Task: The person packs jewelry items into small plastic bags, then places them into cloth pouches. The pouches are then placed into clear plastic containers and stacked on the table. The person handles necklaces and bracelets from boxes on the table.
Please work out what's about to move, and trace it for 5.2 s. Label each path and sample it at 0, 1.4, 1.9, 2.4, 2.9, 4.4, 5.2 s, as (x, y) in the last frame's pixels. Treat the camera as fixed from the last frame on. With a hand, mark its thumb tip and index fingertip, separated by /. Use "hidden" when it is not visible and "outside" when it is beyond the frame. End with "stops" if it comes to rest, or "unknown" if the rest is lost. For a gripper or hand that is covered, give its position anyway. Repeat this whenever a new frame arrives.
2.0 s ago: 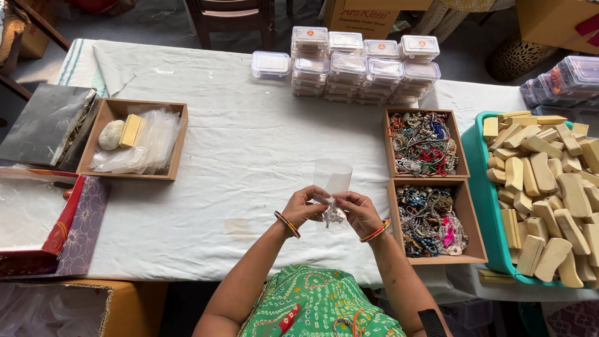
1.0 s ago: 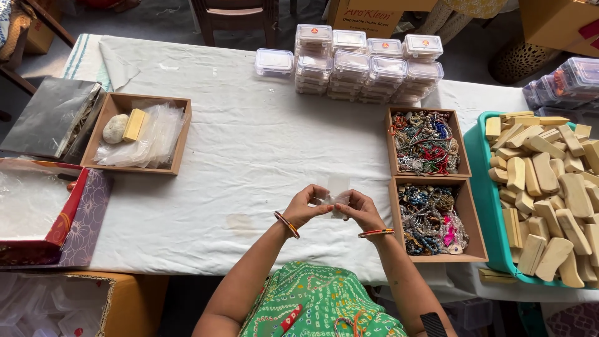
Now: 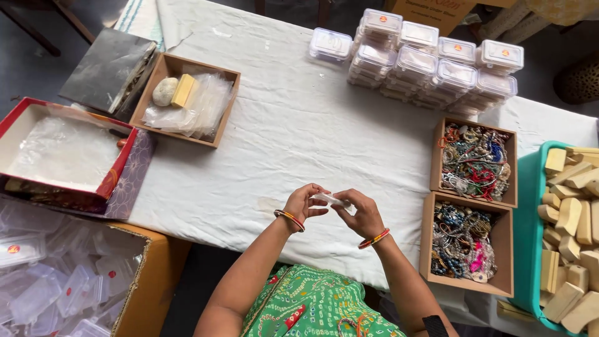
small clear plastic bag with jewelry: (332, 200) (291, 177) (290, 177) (290, 177) (289, 176) (331, 205) (320, 204)
hinged metal box lid: (107, 70) (80, 34) (86, 37) (66, 57) stops
beige cloth drawstring pouch: hidden hidden hidden hidden (101, 65) (295, 165) (302, 177)
left hand: (316, 190)/(322, 191) (25, 33)/(27, 22) (7, 22)/(10, 26) (85, 54)/(83, 54) (118, 87)/(102, 72) (296, 189)/(296, 187) (310, 202)/(320, 191)
right hand: (333, 207)/(336, 197) (293, 174)/(293, 172) (291, 175)/(292, 173) (292, 174)/(292, 172) (291, 174)/(291, 171) (333, 205)/(331, 199) (319, 206)/(322, 200)

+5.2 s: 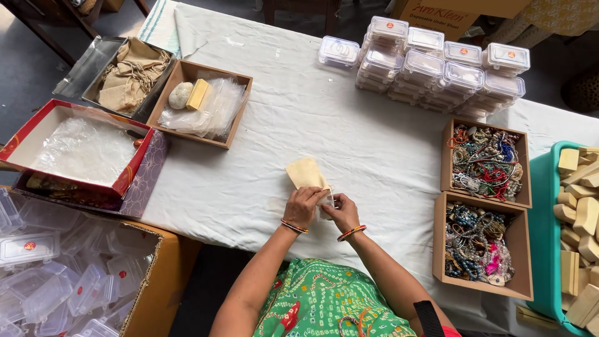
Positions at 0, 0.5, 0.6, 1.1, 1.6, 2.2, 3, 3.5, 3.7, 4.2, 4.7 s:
small clear plastic bag with jewelry: (326, 204) (326, 219) (325, 220) (325, 208) (328, 211) (344, 213) hidden hidden hidden hidden hidden
beige cloth drawstring pouch: (307, 176) (312, 184) (311, 185) (304, 188) (316, 185) (327, 185) (333, 200) (330, 198) stops
left hand: (315, 201)/(325, 190) (316, 208)/(327, 202) (316, 207)/(327, 200) (302, 188)/(293, 187) (323, 196)/(320, 188) (335, 197)/(334, 194) (336, 225)/(331, 199) (323, 224)/(324, 204) (323, 222)/(327, 205) (320, 211)/(323, 206) (322, 207)/(323, 205)
right hand: (324, 205)/(328, 199) (325, 212)/(324, 210) (323, 213)/(322, 211) (328, 207)/(334, 200) (329, 213)/(331, 204) (340, 209)/(349, 203) (343, 219)/(351, 210) (338, 215)/(332, 205) (335, 210)/(334, 204) (331, 221)/(333, 199) (337, 215)/(334, 208)

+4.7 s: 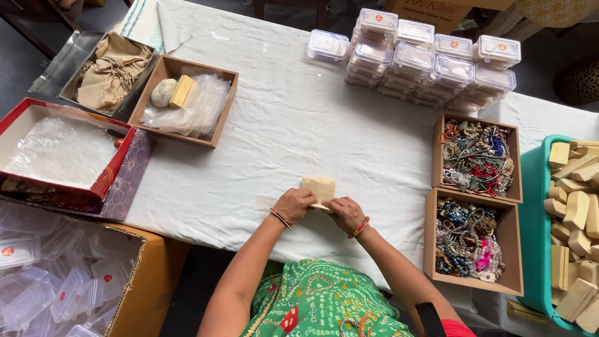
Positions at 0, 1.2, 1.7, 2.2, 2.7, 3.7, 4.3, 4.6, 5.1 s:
beige cloth drawstring pouch: (318, 192) (297, 206) (284, 181) (278, 188) (286, 194) (309, 194) (321, 196) (314, 198) (315, 190)
clear plastic container with lid: hidden outside outside (13, 219) (28, 206) (312, 190) (322, 194) (317, 192) (316, 198)
left hand: (311, 203)/(313, 202) (287, 194)/(285, 186) (21, 227)/outside (45, 222)/(3, 230) (45, 238)/outside (310, 213)/(307, 180) (306, 204)/(308, 200) (302, 203)/(305, 195) (314, 205)/(312, 200)
right hand: (326, 211)/(324, 204) (296, 202)/(294, 189) (287, 180)/(291, 173) (280, 188)/(285, 180) (289, 194)/(296, 187) (318, 199)/(315, 196) (330, 210)/(328, 201) (324, 207)/(325, 202) (323, 193)/(328, 187)

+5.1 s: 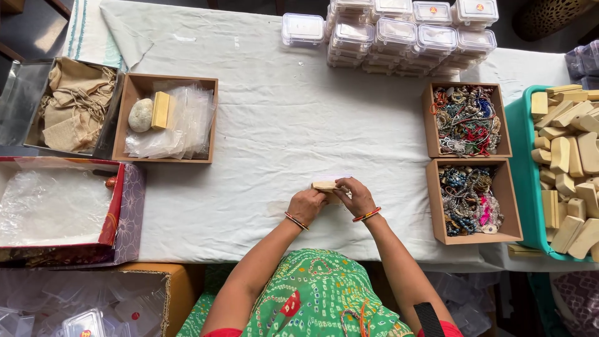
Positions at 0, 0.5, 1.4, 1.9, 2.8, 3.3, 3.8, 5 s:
clear plastic container with lid: (328, 197) (330, 190) (331, 191) (334, 190) (334, 193) (335, 187) stops
left hand: (326, 203)/(323, 199) (325, 200)/(329, 182) (316, 198)/(321, 194) (319, 206)/(323, 193) (327, 209)/(327, 207) (325, 197)/(325, 197) (326, 203)/(326, 198) (331, 198)/(332, 178)
right hand: (335, 190)/(338, 184) (337, 197)/(340, 194) (342, 200)/(342, 196) (342, 209)/(338, 200) (344, 207)/(343, 201) (346, 200)/(339, 197) (344, 203)/(343, 196) (348, 194)/(353, 163)

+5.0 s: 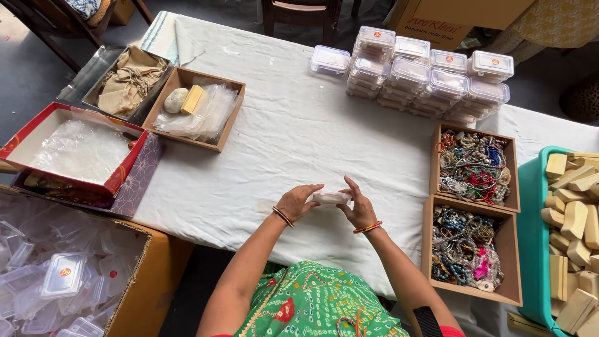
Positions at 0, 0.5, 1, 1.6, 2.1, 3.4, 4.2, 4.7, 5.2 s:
clear plastic container with lid: (330, 198) (320, 190) (370, 63) (375, 61) stops
silver beaded bracelet: hidden hidden hidden hidden hidden (359, 194) (342, 200) (303, 189) (277, 179)
left hand: (318, 204)/(322, 184) (307, 191)/(317, 182) (302, 198)/(303, 169) (303, 197)/(302, 166) (301, 196)/(302, 167) (365, 166)/(372, 165) (342, 181)/(348, 187) (296, 176)/(306, 182) (271, 171)/(276, 177)
right hand: (337, 206)/(346, 176) (324, 199)/(326, 175) (371, 70)/(372, 60) (373, 86)/(377, 72) (446, 228)/(467, 222) (357, 199)/(360, 201) (351, 180)/(346, 183) (308, 172)/(313, 170) (281, 174)/(279, 172)

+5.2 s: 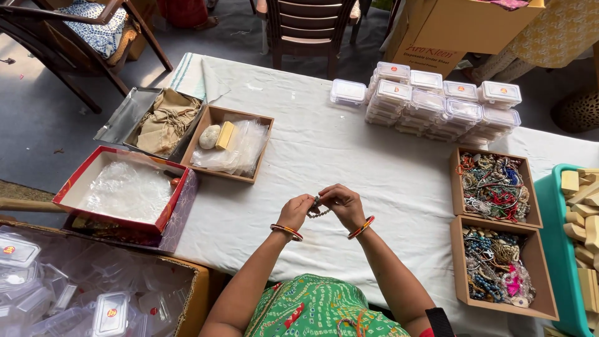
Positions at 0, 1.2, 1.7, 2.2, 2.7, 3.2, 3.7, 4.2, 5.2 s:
silver beaded bracelet: (318, 207) (305, 209) (306, 217) (339, 210) (341, 231) (351, 237) (358, 216) (343, 220) (350, 209)
small clear plastic bag: hidden (132, 158) (120, 180) (306, 213) (331, 215) (336, 217) (347, 214) (344, 218) (358, 191)
left hand: (312, 199)/(316, 205) (155, 170)/(146, 158) (134, 170)/(123, 166) (299, 191)/(297, 175) (336, 206)/(340, 213) (337, 198)/(338, 200) (345, 202)/(344, 206) (347, 206)/(349, 212) (342, 199)/(354, 193)
right hand: (323, 202)/(321, 200) (311, 205)/(308, 199) (312, 212)/(309, 206) (345, 208)/(345, 201) (341, 225)/(342, 204) (350, 230)/(344, 221) (359, 216)/(355, 211) (350, 224)/(359, 214) (377, 193)/(384, 189)

